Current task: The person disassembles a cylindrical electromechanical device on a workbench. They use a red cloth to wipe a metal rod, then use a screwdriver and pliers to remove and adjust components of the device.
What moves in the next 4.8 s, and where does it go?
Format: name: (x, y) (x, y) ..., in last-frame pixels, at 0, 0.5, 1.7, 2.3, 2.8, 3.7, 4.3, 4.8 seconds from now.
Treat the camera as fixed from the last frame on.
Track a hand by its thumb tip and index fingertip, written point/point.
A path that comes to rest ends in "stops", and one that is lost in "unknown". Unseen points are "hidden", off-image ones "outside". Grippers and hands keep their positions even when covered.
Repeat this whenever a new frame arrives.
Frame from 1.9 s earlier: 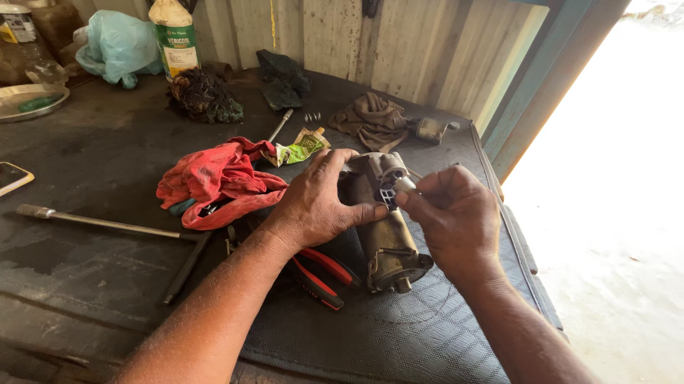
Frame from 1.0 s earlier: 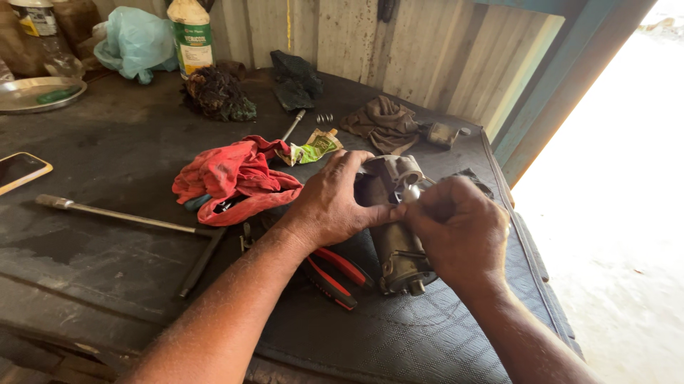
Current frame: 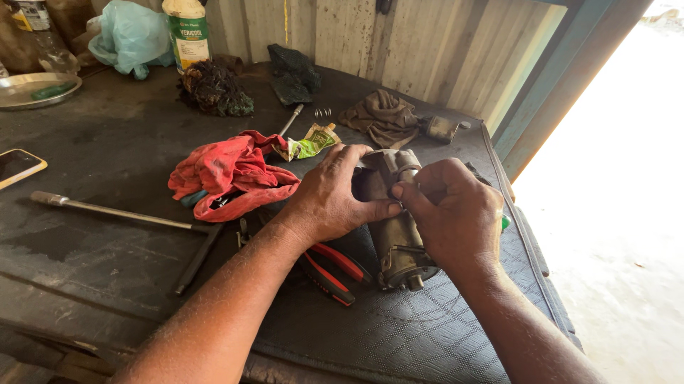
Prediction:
cylindrical metal starter motor: (398, 226) (397, 226) (396, 226) (396, 224) (395, 224) (386, 219) stops
small metal plunger: (408, 178) (410, 181) (411, 180) (444, 198) hidden hidden hidden hidden
left hand: (400, 212)/(370, 151) (400, 213)/(369, 153) (398, 212)/(369, 151) (394, 211)/(371, 155) (381, 205)/(375, 157) (333, 112)/(366, 151) (367, 153)/(386, 164) (368, 155)/(388, 163)
right hand: (399, 187)/(419, 182) (408, 191)/(428, 192) (403, 192)/(425, 192) (445, 171)/(440, 174) (399, 200)/(406, 183) (382, 205)/(396, 188) stops

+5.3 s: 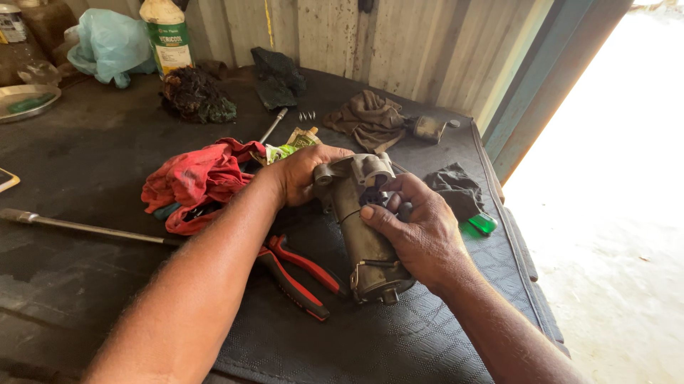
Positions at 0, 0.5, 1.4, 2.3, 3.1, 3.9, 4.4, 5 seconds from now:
red cloth: (196, 180) (196, 180) (196, 180) (196, 180) (196, 180) (196, 180) (196, 180) (234, 192)
left hand: (348, 165)/(370, 168) (352, 163)/(367, 168) (353, 153)/(358, 169) (373, 226)/(361, 150) (367, 218)/(359, 153) (372, 216)/(364, 154) (375, 219)/(366, 151) (266, 188)/(225, 138)
right hand: (362, 213)/(379, 203) (364, 215)/(383, 204) (362, 213)/(381, 196) (396, 219)/(369, 189) (418, 196)/(418, 182) (392, 177)/(381, 170) (408, 170)/(396, 147) (387, 171)/(374, 153)

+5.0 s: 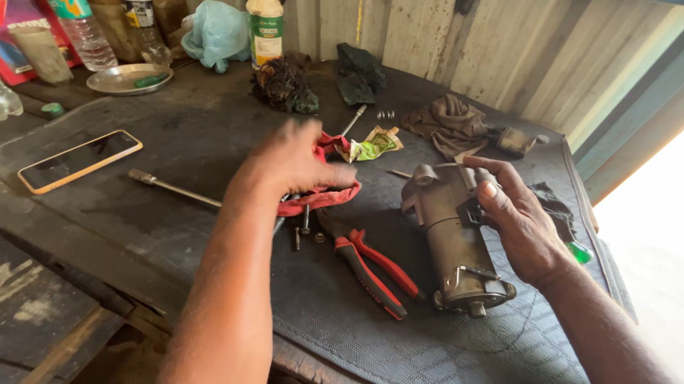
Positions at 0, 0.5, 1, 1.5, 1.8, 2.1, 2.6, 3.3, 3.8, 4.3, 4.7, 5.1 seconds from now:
cylindrical metal starter motor: (455, 237) (453, 239) (451, 239) (459, 238) (466, 236) (468, 236) (470, 235) (489, 244) stops
red cloth: (321, 181) (307, 88) (223, 156) (228, 144) (226, 143) (225, 141) (243, 146) (265, 153) (272, 153) (281, 158) stops
long thin metal rod (through bolt): hidden hidden hidden hidden hidden hidden hidden (466, 170) (502, 120) (472, 119) (439, 131) (429, 130)
green squeeze pouch: (374, 144) (374, 144) (374, 144) (374, 144) (374, 144) (374, 144) (374, 144) (368, 141) (380, 144) (392, 145) stops
small T-handle socket wrench: (352, 123) (352, 123) (352, 123) (352, 123) (352, 123) (352, 123) (384, 104) (379, 138) stops
blue-handled screwdriver: hidden hidden hidden hidden hidden hidden (285, 147) (327, 189) stops
left hand: (349, 182)/(315, 130) (286, 101)/(287, 89) (291, 126)/(283, 79) (302, 147)/(286, 148) (294, 146)/(281, 148) (290, 134)/(281, 131) (361, 112)/(354, 107) (446, 167)/(441, 157) (449, 157)/(462, 152) (446, 161)/(465, 149) (462, 166)/(460, 168) (452, 148)/(464, 163)
right hand: (483, 182)/(464, 162) (474, 188)/(461, 161) (476, 188)/(462, 162) (474, 188)/(459, 161) (473, 190)/(462, 162) (484, 181)/(464, 165) (507, 169)/(472, 172) (486, 176)/(485, 168) (535, 143)/(514, 151) (485, 172)/(489, 152) (478, 177)/(482, 166) (462, 184)/(480, 165)

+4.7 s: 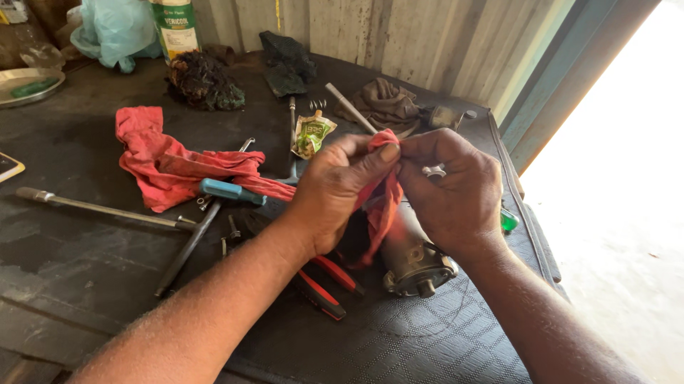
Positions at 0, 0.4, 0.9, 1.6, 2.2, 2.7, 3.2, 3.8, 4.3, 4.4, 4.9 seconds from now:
long thin metal rod (through bolt): (358, 115) (346, 115) (354, 148) (362, 122) (391, 160) (389, 170) (418, 139) (387, 148) (362, 155) (365, 163) (369, 150)
left hand: (385, 150)/(384, 152) (373, 132)/(388, 146) (315, 105)/(331, 115) (364, 144)/(392, 150) (383, 161)/(384, 171) (370, 144)/(384, 176) (376, 155)/(379, 160) (331, 115)/(352, 130) (308, 102)/(338, 141) (320, 104)/(342, 150) (331, 114)/(358, 122)
right hand: (403, 160)/(406, 148) (387, 168)/(401, 147) (378, 181)/(391, 165) (386, 171)/(398, 145) (411, 149)/(419, 119) (401, 149)/(425, 160) (423, 129)/(438, 156) (391, 158)/(400, 151) (388, 175)/(395, 161) (387, 177)/(394, 164) (391, 177)/(403, 168)

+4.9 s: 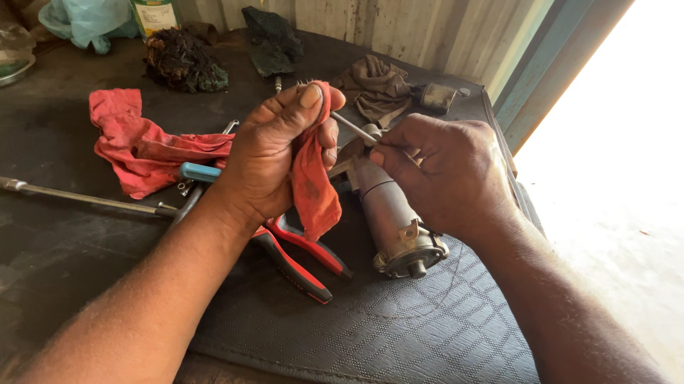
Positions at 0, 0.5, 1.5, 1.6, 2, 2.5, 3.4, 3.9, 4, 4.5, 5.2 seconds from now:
red cloth: (146, 147) (149, 148) (147, 148) (147, 149) (150, 153) (148, 152) (153, 154) (150, 156) (147, 156) (146, 159) (156, 160)
long thin metal rod (through bolt): (354, 128) (349, 129) (352, 120) (351, 119) (354, 118) (357, 114) (374, 137) (407, 127) (419, 117) (448, 109) (470, 78)
left hand: (310, 89)/(341, 97) (296, 88)/(323, 98) (302, 85)/(328, 96) (299, 82)/(328, 94) (305, 83)/(332, 94) (295, 81)/(322, 89) (363, 125)/(361, 160) (376, 140)/(366, 179) (373, 134)/(363, 173) (351, 121)/(350, 158) (375, 145)/(379, 106)
right hand: (377, 156)/(390, 147) (367, 155)/(386, 151) (378, 141)/(401, 140) (374, 141)/(400, 144) (374, 136)/(401, 136) (382, 120)/(403, 132) (376, 116)/(405, 93) (438, 90)/(431, 103) (469, 77)/(452, 89) (531, 76)/(509, 89) (394, 128)/(378, 90)

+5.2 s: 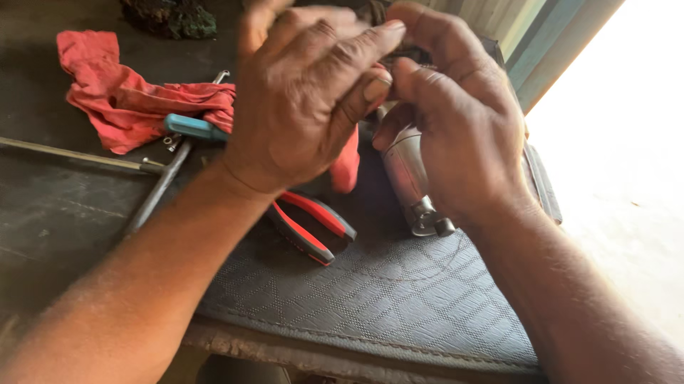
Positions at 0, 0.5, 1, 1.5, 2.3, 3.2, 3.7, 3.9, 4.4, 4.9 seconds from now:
cylindrical metal starter motor: (410, 173) (410, 173) (410, 173) (410, 162) (402, 162) (404, 160) (405, 160) (405, 157) stops
long thin metal rod (through bolt): (500, 12) outside (562, 188) (464, 257) (451, 251) (441, 240) (431, 217) (422, 201) (411, 184) (410, 175)
left hand: (391, 86)/(397, 39) (298, 33)/(292, 27) (349, 64)/(360, 49) (386, 123)/(379, 81) (386, 121)/(380, 82) (383, 111)/(378, 82) (380, 107)/(377, 85) (378, 112)/(379, 86) (387, 155)/(390, 83) (389, 148)/(388, 84)
right hand: (411, 69)/(393, 24) (578, 9)/outside (584, 244)/(562, 227) (483, 300)/(490, 292) (463, 291)/(473, 286) (442, 284)/(476, 260) (439, 244)/(460, 245) (432, 234)/(452, 233) (429, 231)/(451, 229) (421, 225)/(445, 228)

